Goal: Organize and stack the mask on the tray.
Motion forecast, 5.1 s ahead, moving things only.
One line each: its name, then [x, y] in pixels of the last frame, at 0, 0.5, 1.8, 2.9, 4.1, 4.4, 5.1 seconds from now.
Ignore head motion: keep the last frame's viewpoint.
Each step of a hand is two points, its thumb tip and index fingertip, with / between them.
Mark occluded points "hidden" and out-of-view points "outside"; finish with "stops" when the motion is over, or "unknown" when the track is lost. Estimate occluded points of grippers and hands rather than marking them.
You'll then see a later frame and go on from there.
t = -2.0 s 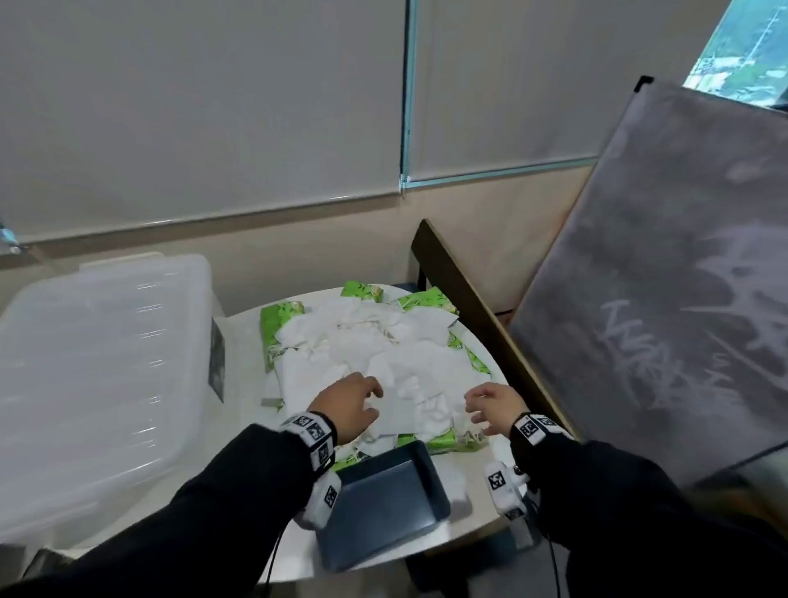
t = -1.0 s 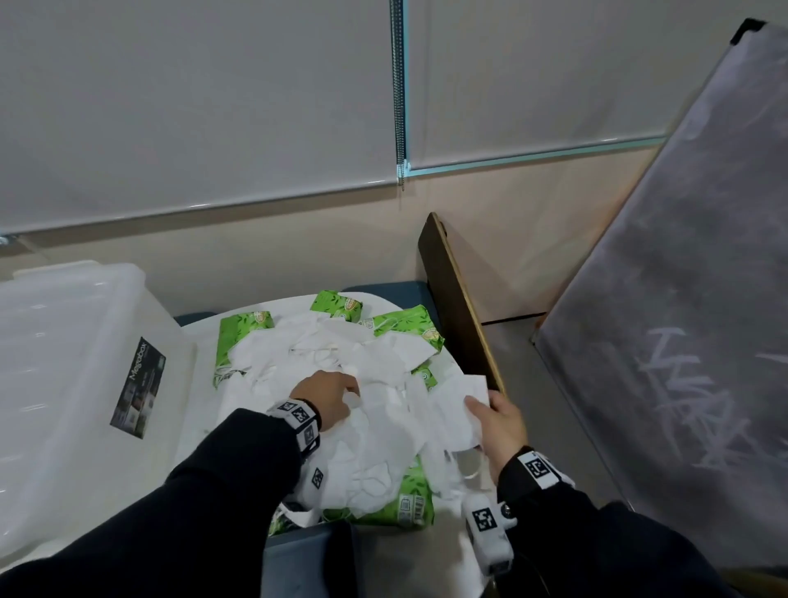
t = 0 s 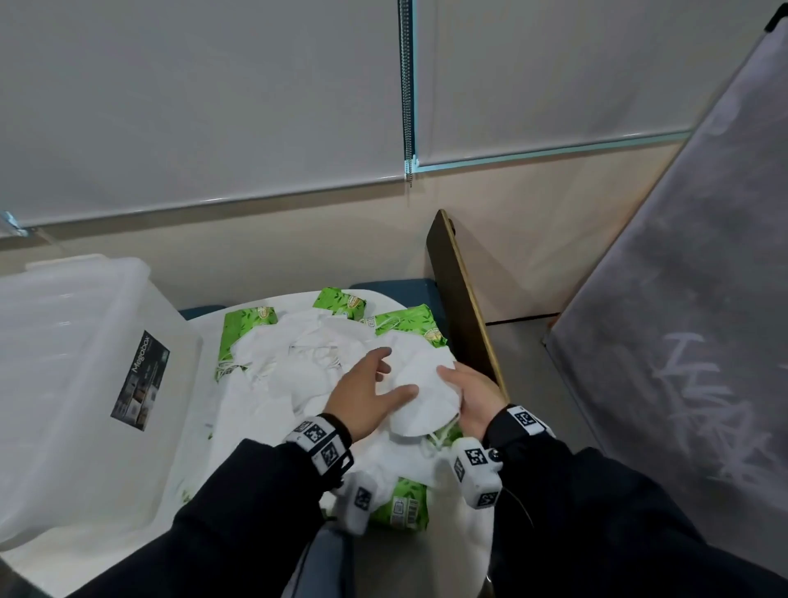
white folded face mask: [422, 393] [351, 408] [209, 484] [310, 490] [242, 544] [259, 546] [274, 539]
left hand: [410, 385]/[391, 352] [336, 395]/[340, 393] [143, 487]/[135, 457] [219, 509]/[258, 521] [184, 568]/[166, 557] [202, 568]/[203, 547] [218, 557]/[225, 543]
right hand: [438, 372]/[430, 368] [419, 349]/[426, 362] [160, 491]/[187, 466] [295, 495]/[283, 488] [272, 502]/[267, 521] [257, 561]/[248, 556] [266, 550]/[265, 545]

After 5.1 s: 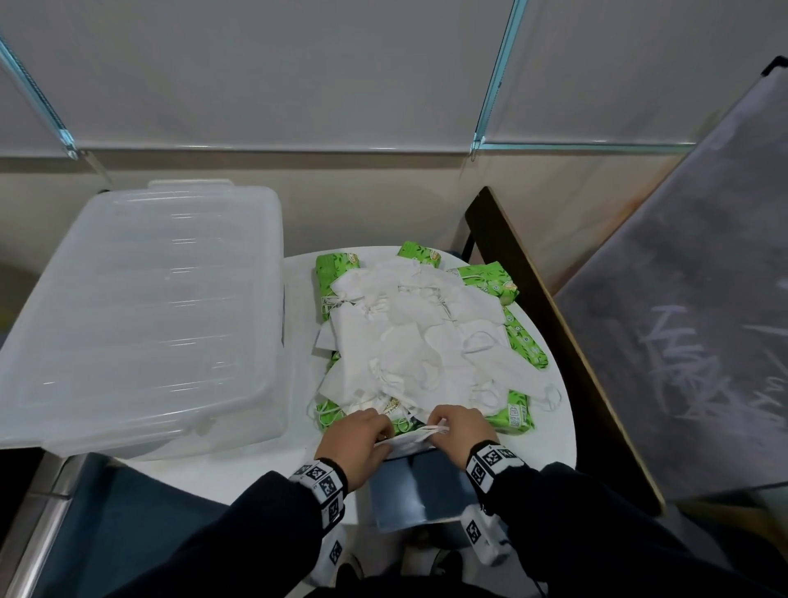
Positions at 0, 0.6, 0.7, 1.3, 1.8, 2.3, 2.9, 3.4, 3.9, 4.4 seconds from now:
white folded face mask: hidden hidden hidden hidden [442, 373] [398, 362] [404, 389] [403, 380] [422, 364] [531, 360]
left hand: [392, 443]/[392, 434] [410, 438]/[405, 422] [415, 412]/[419, 409] [438, 408]/[454, 401] [437, 374]/[437, 368] [368, 356]/[368, 354] [408, 407]/[408, 397] [388, 380]/[387, 376] [417, 361]/[415, 351] [540, 359]/[528, 345]
right hand: [431, 437]/[430, 434] [485, 398]/[483, 397] [501, 395]/[499, 395] [508, 395]/[512, 399] [505, 403]/[506, 396] [493, 389]/[497, 391] [483, 411]/[495, 402] [494, 397]/[509, 377] [484, 382]/[488, 378] [525, 310]/[511, 318]

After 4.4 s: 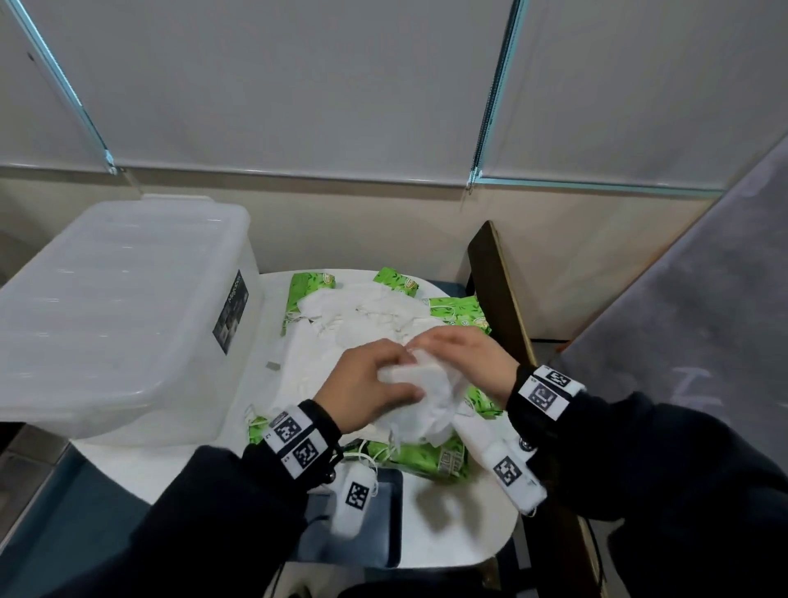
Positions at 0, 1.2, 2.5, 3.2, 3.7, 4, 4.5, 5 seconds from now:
white folded face mask: [416, 397] [318, 481] hidden hidden hidden hidden hidden hidden
white folded face mask: hidden [437, 341] [437, 341] [430, 335] [455, 339] [443, 363] [405, 317] [272, 350]
left hand: [424, 397]/[411, 380] [288, 490]/[299, 472] [353, 425]/[393, 370] [421, 389]/[430, 334] [388, 360]/[385, 335] [443, 420]/[433, 390] [415, 339]/[402, 318] [265, 351]/[272, 332]
right hand: [418, 344]/[409, 350] [345, 493]/[344, 481] [462, 351]/[466, 353] [433, 368]/[433, 337] [466, 358]/[465, 357] [447, 382]/[450, 377] [420, 365]/[426, 321] [359, 378]/[372, 389]

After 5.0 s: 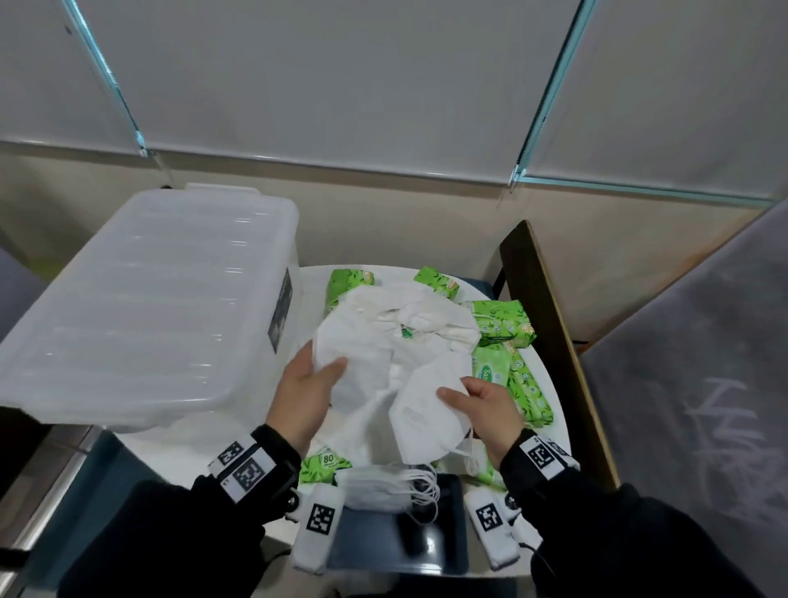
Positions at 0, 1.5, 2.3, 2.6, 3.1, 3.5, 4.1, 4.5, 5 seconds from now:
white folded face mask: [350, 359] [358, 498] [379, 492] [381, 497] hidden hidden hidden hidden hidden
white folded face mask: hidden hidden hidden [449, 434] [449, 434] [433, 416] [505, 364] [446, 372] [438, 374]
white folded face mask: hidden hidden hidden hidden hidden hidden hidden [459, 322] [483, 339]
left hand: [343, 360]/[349, 340] [340, 492]/[341, 460] [351, 497]/[355, 475] [414, 431]/[409, 416] [415, 442]/[451, 388] [390, 402]/[396, 371] [500, 361]/[492, 323] [437, 373]/[439, 368] [423, 374]/[427, 370]
right hand: [434, 390]/[441, 399] [384, 504]/[393, 488] [424, 500]/[430, 487] [492, 434]/[491, 433] [475, 429]/[470, 416] [456, 419]/[462, 412] [503, 339]/[503, 327] [477, 327]/[481, 312] [491, 334]/[501, 328]

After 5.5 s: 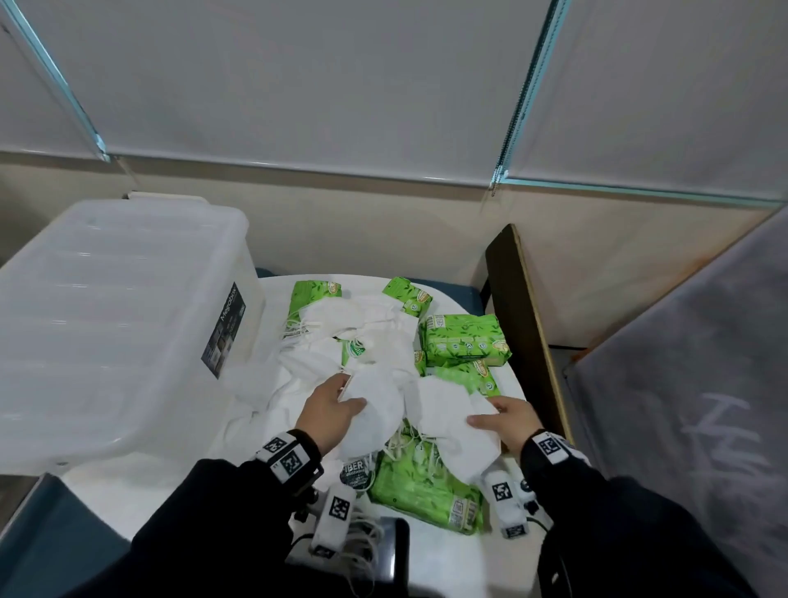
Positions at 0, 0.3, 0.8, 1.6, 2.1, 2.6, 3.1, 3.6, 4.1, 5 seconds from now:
white folded face mask: [372, 409] [344, 420] [310, 464] [279, 557] [299, 555] [288, 574] hidden hidden hidden hidden
white folded face mask: [462, 432] [493, 408] hidden hidden hidden hidden hidden hidden hidden hidden
white folded face mask: hidden [451, 413] [422, 439] [422, 439] [422, 439] [422, 439] [456, 418] [487, 426] [469, 403] [385, 439]
white folded face mask: hidden hidden hidden hidden hidden [335, 420] [382, 399] [422, 381] [415, 349] hidden
left hand: [364, 402]/[363, 390] [341, 412]/[336, 399] [307, 469]/[316, 422] [257, 547]/[265, 510] [264, 556]/[274, 538] [313, 510]/[306, 486] [425, 412]/[427, 389] [406, 368]/[407, 372] [391, 352]/[395, 345] [342, 429]/[345, 416]
right hand: [469, 425]/[476, 416] [497, 390]/[507, 375] [349, 455]/[388, 409] [328, 552]/[330, 555] [335, 556]/[340, 532] [451, 469]/[465, 464] [473, 426]/[488, 422] [493, 419]/[494, 417] [482, 398]/[474, 391] [425, 407]/[421, 392]

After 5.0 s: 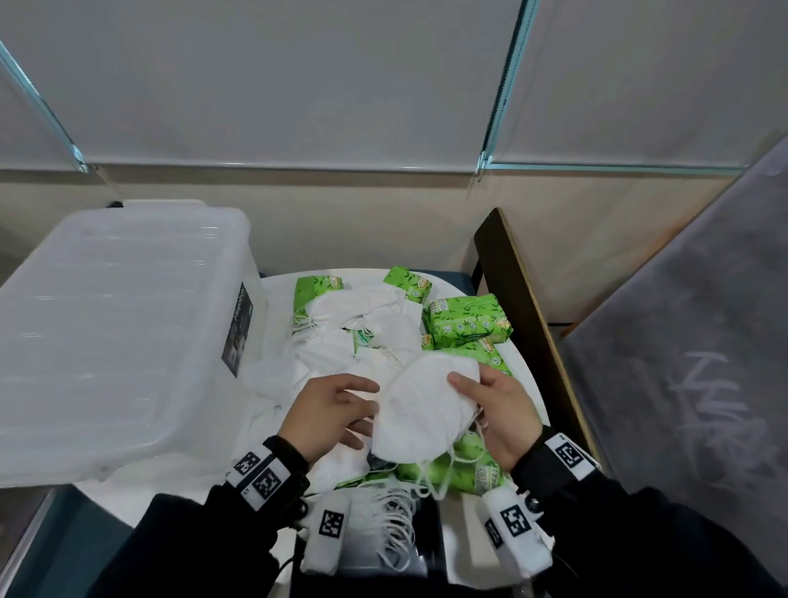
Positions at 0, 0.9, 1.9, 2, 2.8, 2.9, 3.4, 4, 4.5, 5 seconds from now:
white folded face mask: [425, 407] [335, 432] [320, 502] [337, 509] [361, 538] [361, 540] [351, 532] stops
left hand: [374, 407]/[374, 396] [309, 409]/[327, 405] [291, 503]/[302, 484] [304, 521]/[300, 518] [308, 565]/[314, 560] [310, 568]/[315, 565] [307, 569]/[313, 568] [304, 549]/[310, 541] [325, 540]/[320, 520] [344, 440]/[370, 379]
right hand: [451, 379]/[444, 366] [344, 483]/[320, 461] [357, 485]/[382, 490] [359, 530]/[372, 503] [414, 519]/[410, 517] [411, 525]/[412, 520] [375, 549]/[395, 533] [409, 535]/[407, 531] [396, 496]/[407, 495] [413, 374]/[427, 367]

